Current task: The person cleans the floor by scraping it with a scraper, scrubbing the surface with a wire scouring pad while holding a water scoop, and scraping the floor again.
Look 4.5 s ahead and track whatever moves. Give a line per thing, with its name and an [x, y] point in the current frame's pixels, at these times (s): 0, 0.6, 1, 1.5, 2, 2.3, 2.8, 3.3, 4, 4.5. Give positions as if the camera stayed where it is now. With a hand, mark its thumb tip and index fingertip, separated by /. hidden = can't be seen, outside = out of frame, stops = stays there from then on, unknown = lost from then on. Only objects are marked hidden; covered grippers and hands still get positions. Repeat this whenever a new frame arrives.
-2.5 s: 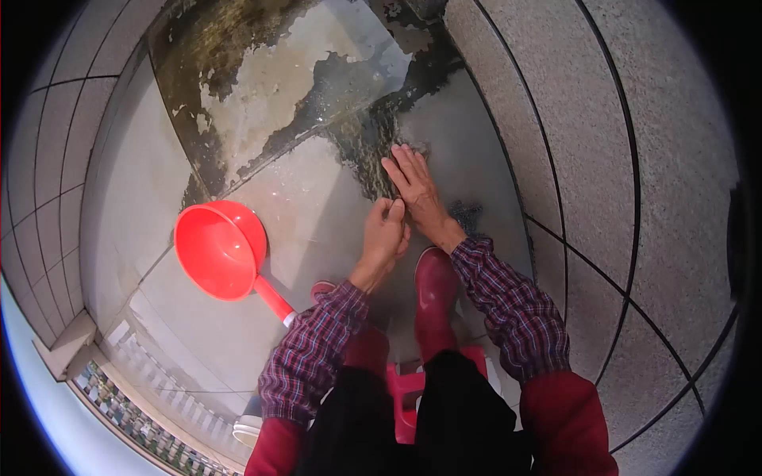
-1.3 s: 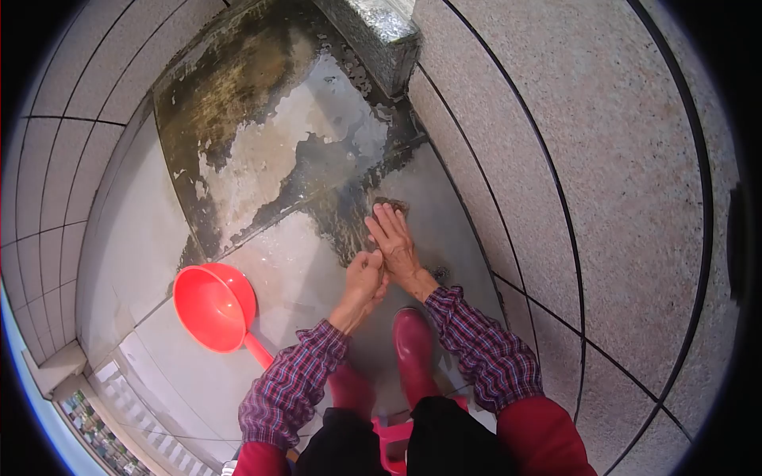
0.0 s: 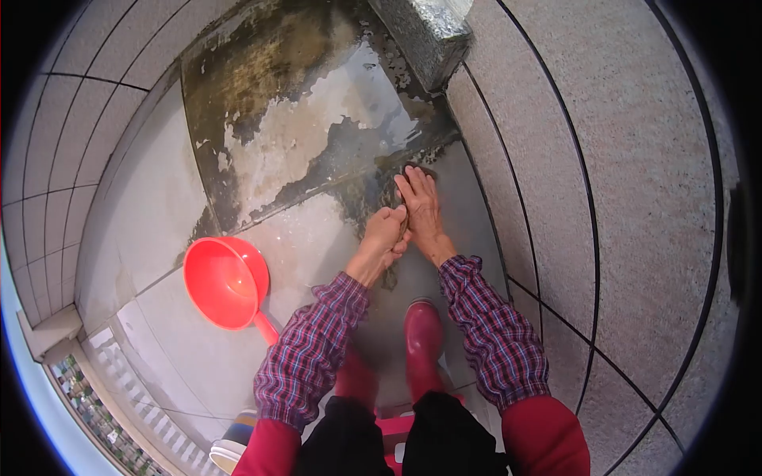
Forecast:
rusty metal scraper with wooden handle: [407, 205] [367, 231] [404, 200] [419, 197] [394, 223] [405, 236] [412, 255] [394, 283] [419, 263] [433, 241]
left hand: [399, 206]/[401, 218] [364, 227]/[370, 240] [394, 202]/[397, 213] [411, 202]/[414, 216] [388, 234]/[390, 246] [403, 243]/[406, 256] [412, 260]/[411, 273] [398, 279]/[399, 290] [416, 269]/[415, 280] [429, 255]/[429, 264]
right hand: [397, 201]/[396, 181] [367, 218]/[363, 201] [394, 195]/[392, 177] [408, 198]/[406, 176] [386, 223]/[381, 202] [398, 235]/[395, 215] [408, 248]/[403, 227] [394, 261]/[388, 241] [418, 258]/[414, 234] [425, 248]/[425, 219]

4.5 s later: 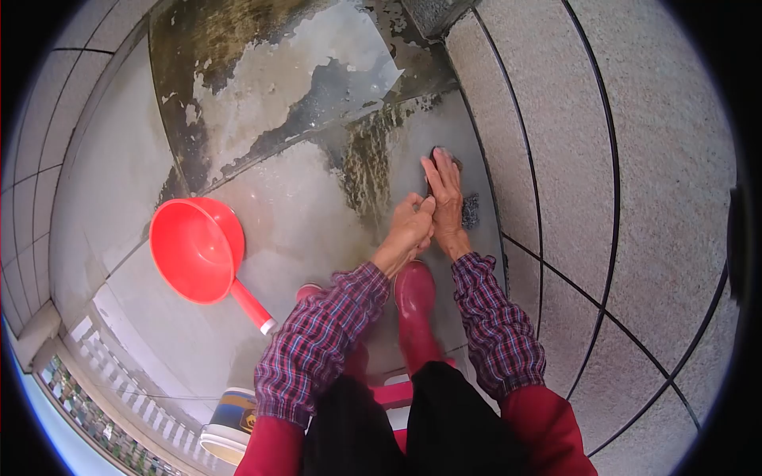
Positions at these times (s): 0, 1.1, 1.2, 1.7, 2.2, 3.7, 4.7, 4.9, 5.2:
rusty metal scraper with wooden handle: [432, 193] [417, 261] [415, 269] [426, 271] [434, 279] [443, 204] [334, 192] [334, 262] [321, 206]
left hand: [429, 208]/[428, 219] [411, 278]/[409, 284] [414, 282]/[412, 290] [433, 279]/[427, 284] [435, 285]/[432, 294] [443, 218]/[439, 230] [333, 204]/[340, 214] [336, 261]/[341, 271] [320, 215]/[327, 226]
right hand: [422, 201]/[424, 168] [439, 271]/[437, 242] [423, 274]/[420, 245] [422, 258]/[426, 233] [430, 261]/[435, 239] [428, 196]/[430, 173] [324, 191]/[316, 174] [323, 240]/[316, 229] [310, 200]/[302, 187]

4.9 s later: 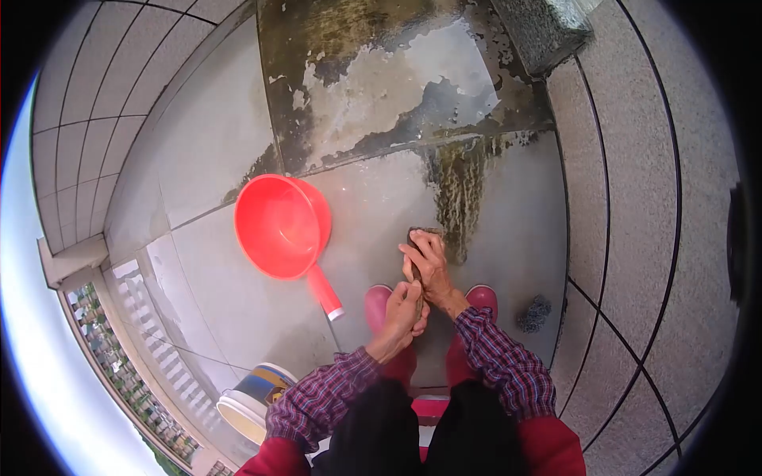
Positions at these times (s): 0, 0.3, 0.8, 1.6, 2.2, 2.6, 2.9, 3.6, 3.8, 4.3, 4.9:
rusty metal scraper with wooden handle: [416, 269] [417, 214] [383, 244] [444, 199] [431, 219] [434, 191] [440, 244] [469, 231] [442, 282] [452, 259] [460, 198]
left hand: [418, 269]/[420, 279] [415, 222]/[418, 234] [383, 247]/[388, 258] [441, 213]/[441, 226] [429, 224]/[433, 235] [431, 203]/[437, 215] [442, 251]/[444, 262] [466, 243]/[465, 255] [447, 280]/[446, 292] [455, 267]/[454, 282] [455, 202]/[462, 217]
right hand: [408, 247]/[405, 235] [406, 207]/[402, 193] [373, 233]/[370, 225] [435, 196]/[435, 183] [423, 207]/[421, 198] [426, 189]/[426, 179] [436, 229]/[434, 219] [458, 223]/[462, 211] [440, 257]/[441, 248] [442, 247]/[443, 240] [446, 193]/[447, 185]

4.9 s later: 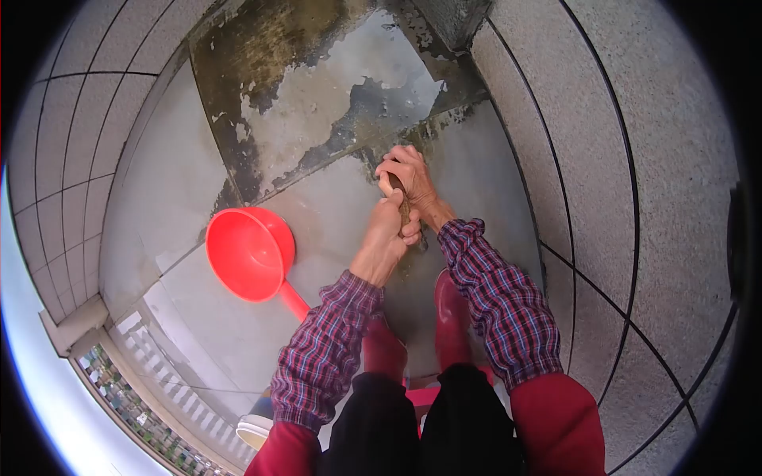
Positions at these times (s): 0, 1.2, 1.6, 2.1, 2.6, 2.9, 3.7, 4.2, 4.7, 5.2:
rusty metal scraper with wooden handle: [400, 190] [396, 294] [414, 262] [440, 167] [395, 181] [380, 231] [358, 247] [364, 230] [342, 240] [337, 241]
steel wire scouring pad: [510, 282] [510, 282] [510, 282] [510, 282] [510, 282] [510, 282] [486, 198] [403, 170] [374, 172] [381, 155]
left hand: [395, 196]/[405, 208] [401, 298]/[402, 307] [417, 262]/[420, 272] [445, 173]/[443, 184] [403, 198]/[408, 203] [383, 250]/[390, 251] [368, 268]/[368, 262] [368, 248]/[374, 246] [345, 262]/[351, 257] [341, 264]/[347, 258]
right hand: [387, 188]/[385, 181] [393, 279]/[396, 272] [404, 240]/[407, 233] [435, 151]/[438, 145] [442, 188]/[442, 159] [444, 255]/[441, 234] [473, 210]/[489, 188] [416, 185]/[408, 172] [393, 184]/[383, 177] [393, 162]/[382, 155]

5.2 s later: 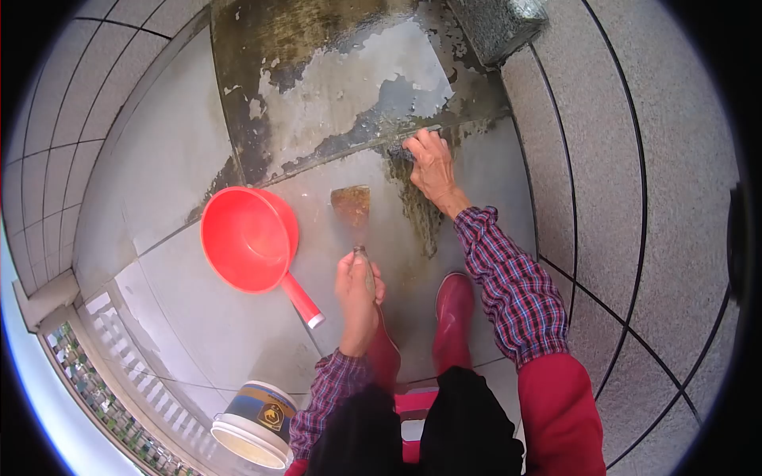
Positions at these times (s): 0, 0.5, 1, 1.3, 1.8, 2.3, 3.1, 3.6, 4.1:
rusty metal scraper with wooden handle: [356, 234] [357, 230] [375, 231] [373, 240] [372, 238] [382, 238] [385, 237] [390, 236] [396, 238]
steel wire scouring pad: [412, 152] [386, 159] [446, 147] [432, 175] [410, 208] [465, 182] [501, 145] [488, 167] [475, 156]
left hand: [360, 259]/[363, 253] [360, 254]/[365, 252] [376, 255]/[380, 251] [375, 258]/[379, 255] [376, 257]/[378, 255] [383, 256]/[387, 256] [386, 255]/[389, 255] [392, 256]/[394, 254] [398, 257]/[400, 255]
right hand: [418, 162]/[410, 153] [399, 169]/[390, 161] [452, 161]/[448, 149] [442, 176]/[435, 172] [426, 212]/[411, 205] [468, 188]/[464, 182] [503, 172]/[504, 149] [490, 175]/[486, 162] [476, 176]/[470, 163]

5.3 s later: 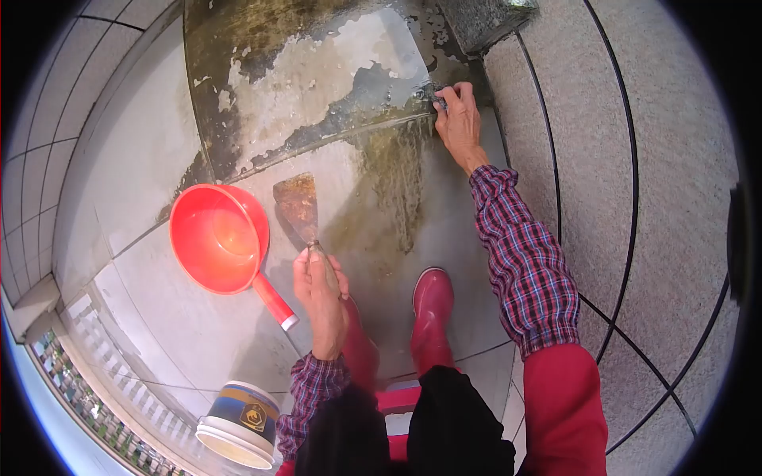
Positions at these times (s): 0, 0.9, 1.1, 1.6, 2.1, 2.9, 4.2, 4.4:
rusty metal scraper with wooden handle: [308, 233] [321, 237] [329, 229] [335, 226] [334, 227] [349, 231] [367, 234] [337, 237]
steel wire scouring pad: [439, 100] [416, 151] [412, 232] [400, 254] [425, 214] [465, 147] [482, 323] [480, 327]
left hand: [317, 253]/[320, 247] [326, 258]/[329, 252] [334, 252]/[340, 249] [340, 248]/[339, 241] [338, 249]/[339, 244] [351, 252]/[355, 248] [366, 253]/[369, 250] [340, 262]/[343, 252]
right hand: [435, 119]/[431, 108] [434, 165]/[427, 160] [427, 244]/[420, 241] [412, 263]/[407, 266] [391, 276]/[386, 278] [470, 158]/[465, 147] [480, 338]/[477, 327] [478, 337]/[477, 326]

